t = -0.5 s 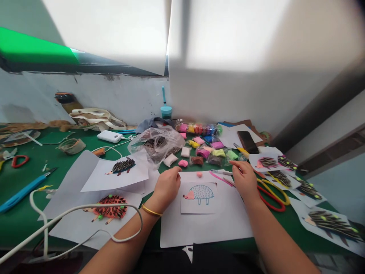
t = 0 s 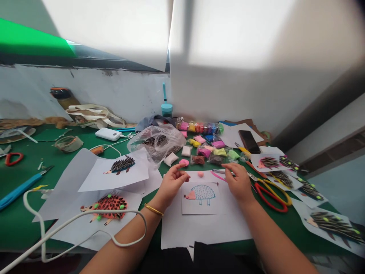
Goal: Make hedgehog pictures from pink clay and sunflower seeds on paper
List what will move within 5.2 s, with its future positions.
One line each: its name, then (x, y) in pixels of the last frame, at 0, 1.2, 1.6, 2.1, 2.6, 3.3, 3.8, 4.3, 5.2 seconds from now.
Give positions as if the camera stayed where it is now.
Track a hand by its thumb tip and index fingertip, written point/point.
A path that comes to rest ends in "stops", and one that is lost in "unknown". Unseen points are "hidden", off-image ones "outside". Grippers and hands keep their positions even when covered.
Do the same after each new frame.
dark clay packet: (217, 159) (217, 159) (217, 159) (217, 159) (216, 159) (201, 177) (200, 178) (195, 177) (198, 180)
left hand: (188, 174)/(186, 165) (187, 187)/(194, 176) (185, 183)/(189, 174) (184, 181)/(188, 172) (182, 182)/(188, 174) (189, 178)/(190, 176) (192, 180)/(193, 178) (194, 182)/(195, 183) (192, 181)/(193, 179)
right hand: (228, 169)/(222, 165) (218, 176)/(212, 173) (218, 176)/(214, 172) (235, 169)/(230, 166) (218, 164)/(217, 157) (204, 180)/(201, 174) (202, 183)/(200, 174) (198, 186)/(194, 171) (198, 186)/(195, 178)

